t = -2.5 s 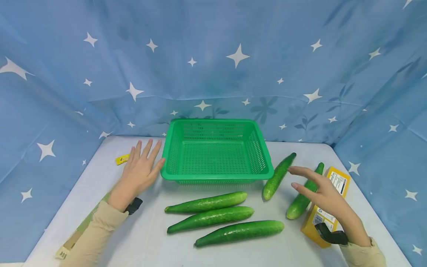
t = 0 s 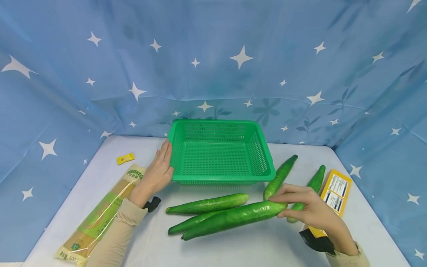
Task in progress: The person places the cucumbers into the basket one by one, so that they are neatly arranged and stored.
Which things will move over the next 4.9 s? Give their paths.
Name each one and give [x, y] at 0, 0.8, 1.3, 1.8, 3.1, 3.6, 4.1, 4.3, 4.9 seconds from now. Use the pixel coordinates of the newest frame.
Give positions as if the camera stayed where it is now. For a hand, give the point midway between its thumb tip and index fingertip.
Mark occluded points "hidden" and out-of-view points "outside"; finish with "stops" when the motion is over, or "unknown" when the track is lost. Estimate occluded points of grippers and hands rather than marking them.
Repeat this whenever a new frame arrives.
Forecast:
green cucumber: [235, 218] [225, 152] [222, 121] [218, 129] [214, 139] [214, 143] stops
right hand: [278, 210] [273, 151] [260, 123] [245, 127] [239, 137] [240, 142] [241, 133] [242, 128] [248, 168]

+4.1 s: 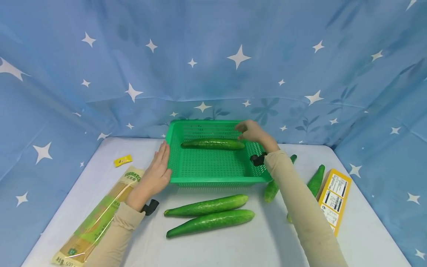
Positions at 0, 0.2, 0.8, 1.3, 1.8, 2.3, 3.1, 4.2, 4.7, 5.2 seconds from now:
green cucumber: [211, 221] [211, 221] [211, 221] [211, 221] [211, 221] [211, 222] [208, 223] [212, 174] [219, 135] [216, 139]
right hand: [239, 133] [241, 128] [246, 169] [247, 210] [243, 221] [243, 223] [241, 222] [255, 177] [250, 139] [241, 138]

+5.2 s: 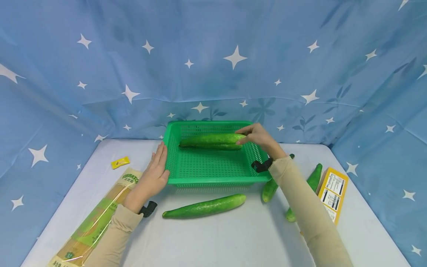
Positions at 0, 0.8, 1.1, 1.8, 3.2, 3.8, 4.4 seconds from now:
green cucumber: [213, 139] [209, 150] [210, 151] [214, 161] stops
right hand: [239, 138] [236, 147] [237, 149] [241, 142] [238, 202] [237, 207] [236, 207]

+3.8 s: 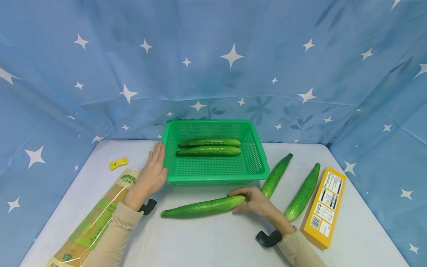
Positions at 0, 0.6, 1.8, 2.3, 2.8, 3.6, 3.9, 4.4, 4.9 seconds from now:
green cucumber: [204, 208] [204, 208] [205, 206] [210, 177] [214, 153] [209, 153] [209, 154] [208, 159] [209, 159]
right hand: [234, 204] [234, 204] [240, 199] [250, 174] [246, 151] [235, 147] [235, 150] [235, 156] [238, 150]

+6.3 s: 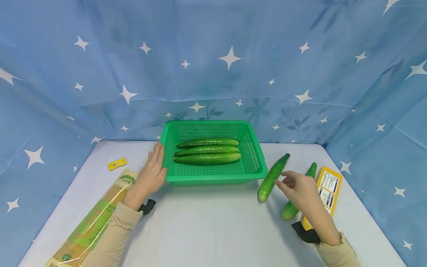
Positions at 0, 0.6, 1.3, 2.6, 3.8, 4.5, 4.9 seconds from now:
green cucumber: [273, 177] [273, 176] [275, 175] [306, 156] [237, 127] [210, 157] [210, 162]
right hand: [282, 179] [267, 191] [275, 192] [332, 161] [275, 136] [240, 154] [238, 158]

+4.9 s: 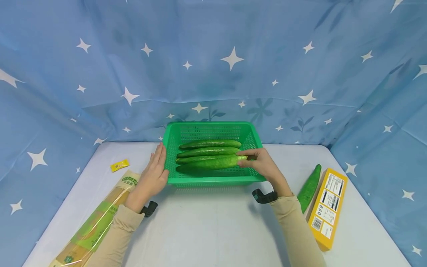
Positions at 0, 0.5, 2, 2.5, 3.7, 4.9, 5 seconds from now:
green cucumber: [308, 190] [308, 190] [308, 190] [308, 190] [291, 182] [285, 180] [286, 178]
right hand: [240, 160] [241, 162] [256, 162] [287, 192] [291, 203] [295, 200] [299, 198]

